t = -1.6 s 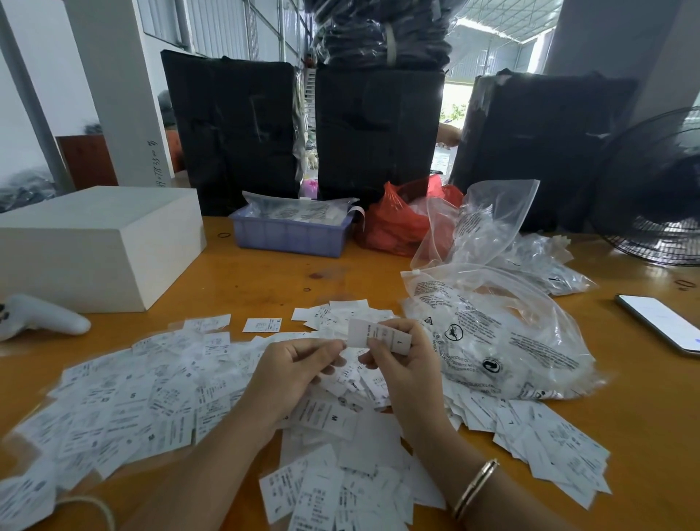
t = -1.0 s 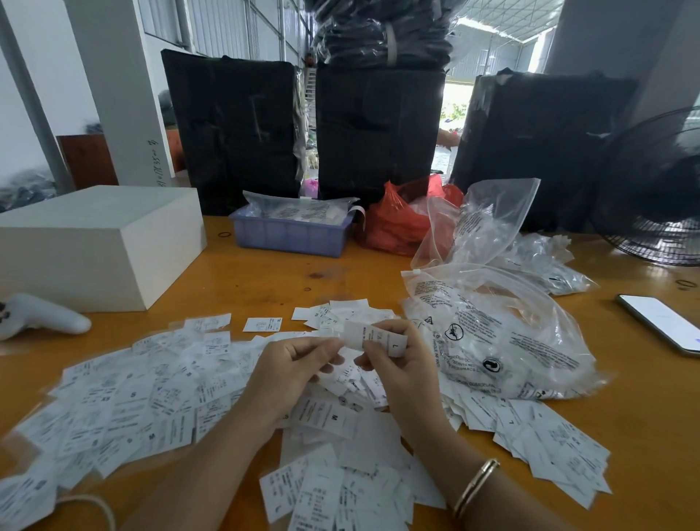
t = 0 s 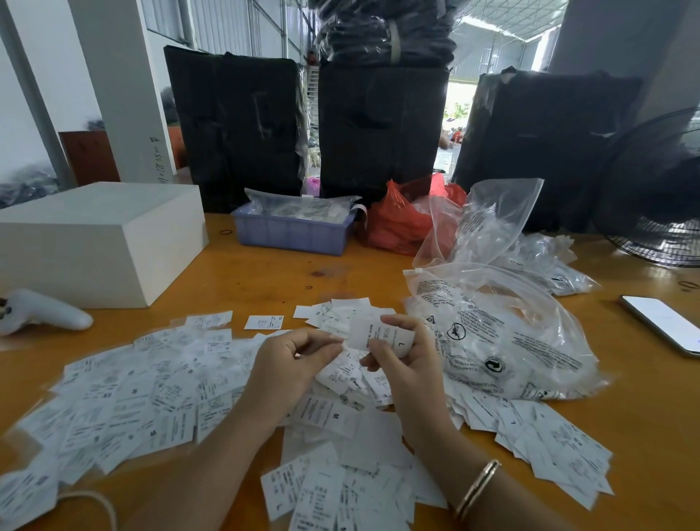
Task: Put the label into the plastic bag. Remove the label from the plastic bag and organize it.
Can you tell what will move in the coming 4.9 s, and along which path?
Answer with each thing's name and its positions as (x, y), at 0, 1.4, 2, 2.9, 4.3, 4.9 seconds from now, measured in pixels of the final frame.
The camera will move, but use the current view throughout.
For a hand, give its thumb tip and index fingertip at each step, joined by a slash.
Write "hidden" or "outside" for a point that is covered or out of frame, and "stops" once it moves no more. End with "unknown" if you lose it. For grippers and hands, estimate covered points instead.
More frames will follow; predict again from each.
white printed label: (381, 336) (366, 355) (363, 358) (336, 357) hidden hidden
left hand: (343, 346)/(344, 342) (339, 339)/(341, 336) (348, 346)/(345, 344) (356, 356)/(352, 357) (333, 361)/(342, 352) (346, 363)/(339, 309)
right hand: (369, 339)/(379, 321) (354, 357)/(352, 351) (346, 356)/(349, 362) (351, 352)/(349, 353) (480, 312)/(483, 334) (340, 349)/(335, 353)

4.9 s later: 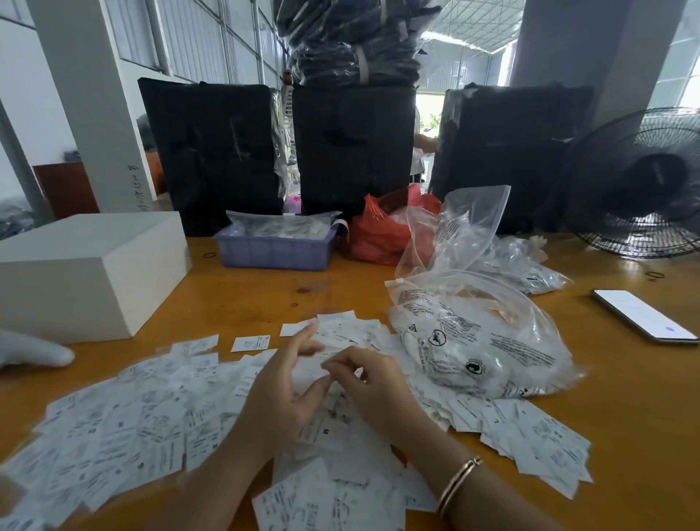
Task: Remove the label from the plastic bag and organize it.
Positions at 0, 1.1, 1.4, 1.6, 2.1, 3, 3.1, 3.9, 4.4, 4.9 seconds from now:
small clear plastic bag: (314, 370) (318, 369) (327, 364) (322, 363) (331, 365) (319, 356) (319, 356) (330, 369) (335, 369) (332, 359)
white printed label: hidden (348, 373) (347, 351) (344, 363) (338, 368) (342, 356) (336, 361) (336, 371) (339, 369) (333, 358)
left hand: (332, 377)/(321, 325) (301, 352)/(305, 344) (312, 350)/(307, 350) (309, 347)/(304, 349) (333, 370)/(327, 344) (306, 346)/(300, 335) (310, 348)/(303, 335) (321, 353)/(320, 351) (330, 360)/(330, 352) (324, 357)/(322, 350)
right hand: (326, 363)/(321, 368) (351, 355)/(342, 365) (357, 356)/(345, 359) (355, 360)/(334, 348) (336, 365)/(330, 370) (347, 358)/(346, 334) (339, 365)/(335, 342) (346, 367)/(332, 342) (341, 365)/(342, 328) (343, 359)/(345, 348)

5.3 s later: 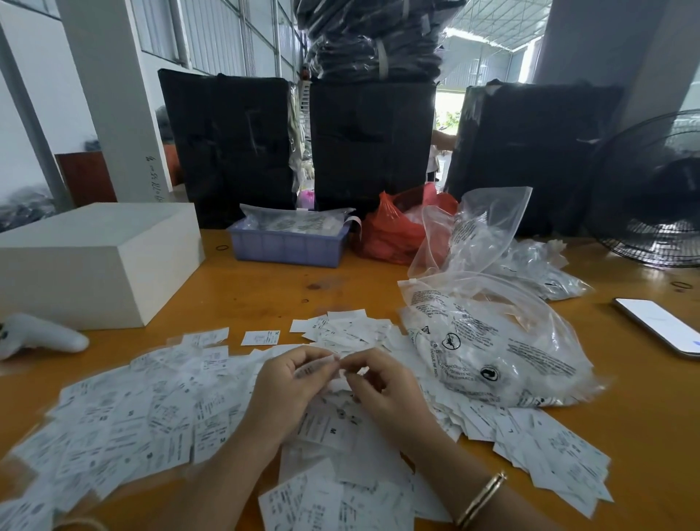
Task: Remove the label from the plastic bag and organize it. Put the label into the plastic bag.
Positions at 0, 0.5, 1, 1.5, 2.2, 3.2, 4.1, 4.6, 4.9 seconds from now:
small clear plastic bag: (320, 366) (254, 357) hidden hidden hidden hidden hidden hidden hidden
white printed label: (318, 366) (254, 357) hidden hidden hidden hidden hidden hidden hidden
small clear plastic bag: hidden hidden hidden (458, 296) (316, 360) (325, 359) (327, 356) (335, 366) (342, 374)
white printed label: hidden hidden hidden hidden hidden (372, 351) (346, 375) (371, 353) (368, 349)
left hand: (338, 357)/(340, 359) (264, 346)/(260, 342) (344, 385)/(353, 379) (353, 384)/(364, 378) (305, 340)/(308, 341) (313, 340)/(315, 339) (315, 342)/(320, 341) (326, 351)/(324, 351) (339, 368)/(335, 365)
right hand: (347, 372)/(333, 367) (475, 304)/(457, 289) (458, 327)/(466, 338) (458, 286)/(458, 308) (354, 352)/(345, 342) (379, 347)/(367, 343) (345, 357)/(346, 361) (363, 346)/(365, 329) (370, 340)/(366, 329)

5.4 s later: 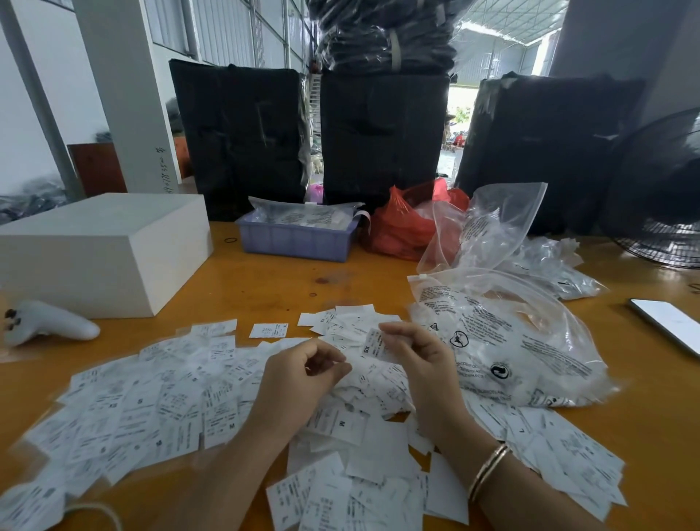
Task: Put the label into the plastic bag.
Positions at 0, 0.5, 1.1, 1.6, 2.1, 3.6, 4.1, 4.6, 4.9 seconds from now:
small clear plastic bag: (353, 371) (355, 372) (351, 353) (344, 363) (281, 354) hidden hidden hidden hidden
white printed label: (377, 345) (368, 353) (357, 346) (344, 363) (281, 354) hidden hidden hidden hidden
small clear plastic bag: hidden hidden hidden hidden hidden (351, 361) (347, 352) (326, 352) (325, 351)
left hand: (351, 365)/(345, 362) (354, 367)/(348, 362) (340, 345)/(336, 342) (343, 349)/(341, 349) (293, 345)/(286, 327) (351, 360)/(353, 351) (328, 341)/(335, 336) (310, 335)/(315, 331) (308, 332)/(315, 329)
right hand: (381, 336)/(376, 326) (369, 345)/(365, 338) (371, 345)/(371, 336) (358, 367)/(337, 362) (486, 294)/(472, 289) (358, 351)/(358, 355) (374, 343)/(377, 342) (341, 370)/(342, 365) (349, 361)/(355, 382)

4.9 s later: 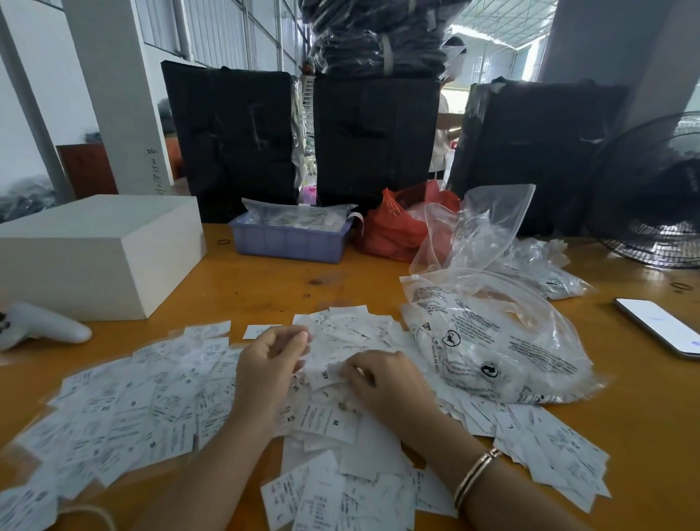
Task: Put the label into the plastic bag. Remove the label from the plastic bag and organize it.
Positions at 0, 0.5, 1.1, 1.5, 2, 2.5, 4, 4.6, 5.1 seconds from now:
small clear plastic bag: (318, 351) (317, 356) (343, 360) (350, 358) (339, 354) (337, 352) (348, 361) (347, 368) (349, 357)
white printed label: hidden (358, 360) (354, 365) (360, 354) (358, 342) (363, 343) (356, 361) (349, 371) (350, 354)
left hand: (302, 333)/(308, 330) (305, 332)/(308, 329) (329, 350)/(326, 332) (342, 350)/(342, 341) (327, 335)/(329, 345) (324, 337)/(327, 346) (341, 345)/(335, 343) (342, 341)/(337, 342) (336, 347)/(332, 337)
right hand: (342, 361)/(348, 381) (372, 339)/(370, 342) (370, 355)/(348, 355) (358, 345)/(360, 361) (364, 343)/(360, 326) (378, 337)/(373, 330) (370, 346)/(362, 341) (355, 356)/(346, 352) (362, 345)/(367, 355)

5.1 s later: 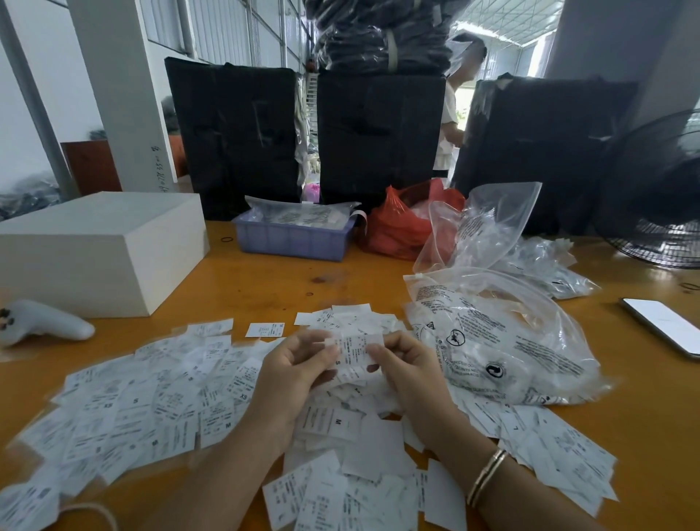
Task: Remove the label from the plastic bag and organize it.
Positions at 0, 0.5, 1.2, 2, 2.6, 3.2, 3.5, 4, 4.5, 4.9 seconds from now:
small clear plastic bag: (352, 356) (331, 357) (337, 359) (332, 355) hidden hidden hidden hidden hidden hidden
white printed label: (353, 354) (330, 357) (334, 359) (331, 355) hidden hidden hidden hidden hidden hidden
small clear plastic bag: hidden hidden hidden (390, 388) (385, 382) (329, 356) (335, 346) (342, 359) (354, 356) (348, 364)
white printed label: hidden hidden hidden hidden hidden (331, 379) (357, 364) (369, 335) (392, 320) (399, 332)
left hand: (339, 346)/(335, 336) (350, 348)/(342, 344) (341, 345)/(340, 352) (342, 346)/(335, 350) (265, 338)/(259, 316) (321, 342)/(321, 335) (326, 335)/(332, 347) (352, 371)/(340, 345) (332, 344)/(330, 345) (337, 347)/(335, 350)
right hand: (365, 344)/(370, 354) (351, 356)/(353, 360) (352, 353)/(351, 353) (368, 344)/(384, 354) (380, 348)/(376, 326) (338, 383)/(326, 354) (358, 353)/(357, 372) (355, 354)/(350, 337) (380, 339)/(375, 310) (394, 345)/(390, 333)

